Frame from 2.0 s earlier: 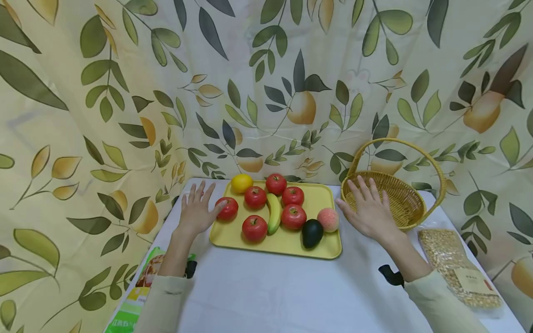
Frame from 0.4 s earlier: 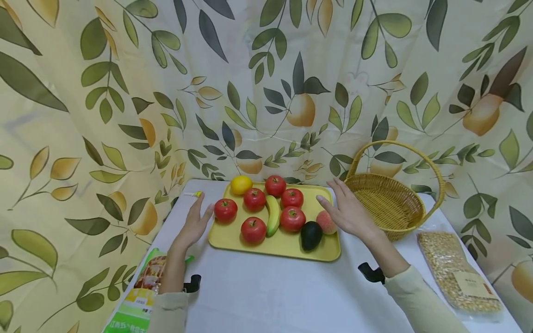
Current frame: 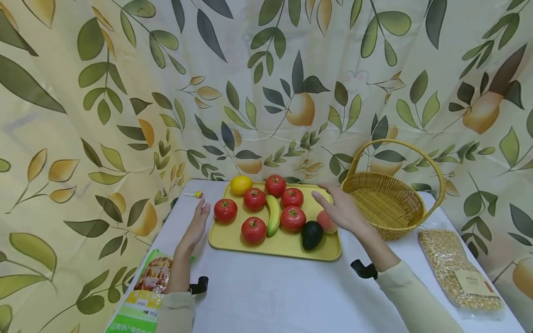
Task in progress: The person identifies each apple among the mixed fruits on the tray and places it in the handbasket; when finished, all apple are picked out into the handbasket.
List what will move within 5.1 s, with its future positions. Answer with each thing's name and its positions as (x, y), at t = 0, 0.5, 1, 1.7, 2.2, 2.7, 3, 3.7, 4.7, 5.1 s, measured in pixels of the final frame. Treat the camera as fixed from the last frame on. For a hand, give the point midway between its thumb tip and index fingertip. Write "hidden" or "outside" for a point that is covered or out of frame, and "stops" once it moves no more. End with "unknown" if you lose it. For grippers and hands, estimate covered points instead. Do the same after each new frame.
red apple: (292, 219) (292, 219) (292, 219) (292, 219) (293, 219) (293, 218) (294, 215) (300, 205) (318, 190) (324, 184)
left hand: (215, 200) (214, 205) (216, 211) (217, 225) stops
right hand: (325, 189) (319, 192) (313, 195) (305, 204) (304, 210) (306, 209) (307, 204) (314, 194) (332, 181) (340, 176)

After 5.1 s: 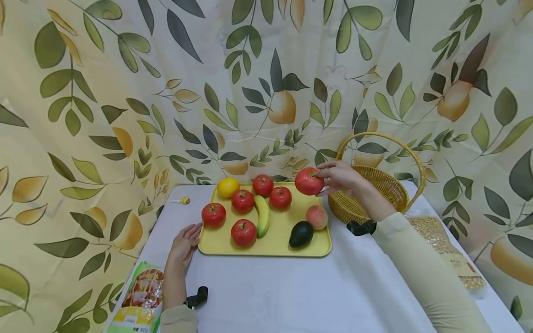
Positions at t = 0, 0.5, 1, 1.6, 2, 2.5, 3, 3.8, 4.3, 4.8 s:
red apple: (309, 181) (319, 175) (328, 170) (337, 170) (343, 171) (350, 176) (354, 177) (356, 179) (354, 180) (350, 181)
right hand: (324, 172) (334, 166) (342, 163) (352, 163) (357, 164) (365, 170) (368, 170) (371, 177) (370, 177) (376, 171)

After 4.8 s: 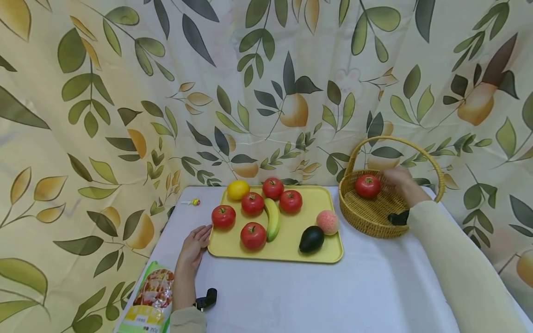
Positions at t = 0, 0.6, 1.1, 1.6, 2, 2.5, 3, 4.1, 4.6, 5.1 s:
right hand: (390, 175) (386, 162) (375, 165) (364, 167) (352, 168) (338, 172) (324, 178) (306, 187) (304, 191) (303, 192)

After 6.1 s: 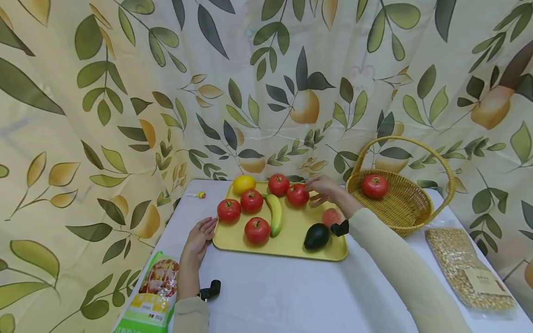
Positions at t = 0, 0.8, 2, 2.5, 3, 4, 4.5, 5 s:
red apple: (297, 195) (289, 199) (299, 191) (308, 186) (318, 180) (344, 173) (356, 177) (363, 183)
right hand: (313, 187) (297, 189) (309, 181) (318, 175) (330, 169) (356, 164) (368, 167) (374, 172)

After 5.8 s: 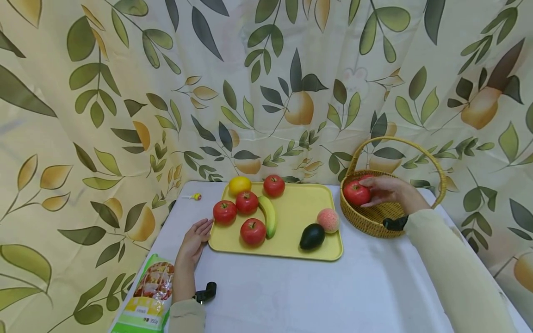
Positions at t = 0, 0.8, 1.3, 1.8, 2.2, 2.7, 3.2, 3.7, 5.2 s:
right hand: (367, 183) (369, 187) (371, 182) (371, 171) (362, 166) (344, 166) (328, 168) (316, 171) (293, 179)

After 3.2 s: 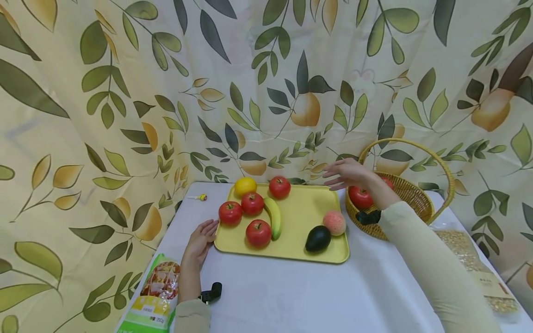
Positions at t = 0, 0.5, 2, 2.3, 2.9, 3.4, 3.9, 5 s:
red apple: (279, 188) (279, 188) (279, 188) (279, 188) (279, 187) (281, 186) (283, 183) (303, 185)
right hand: (334, 169) (322, 173) (298, 181) (295, 182) (292, 182) (294, 181) (296, 178) (317, 177)

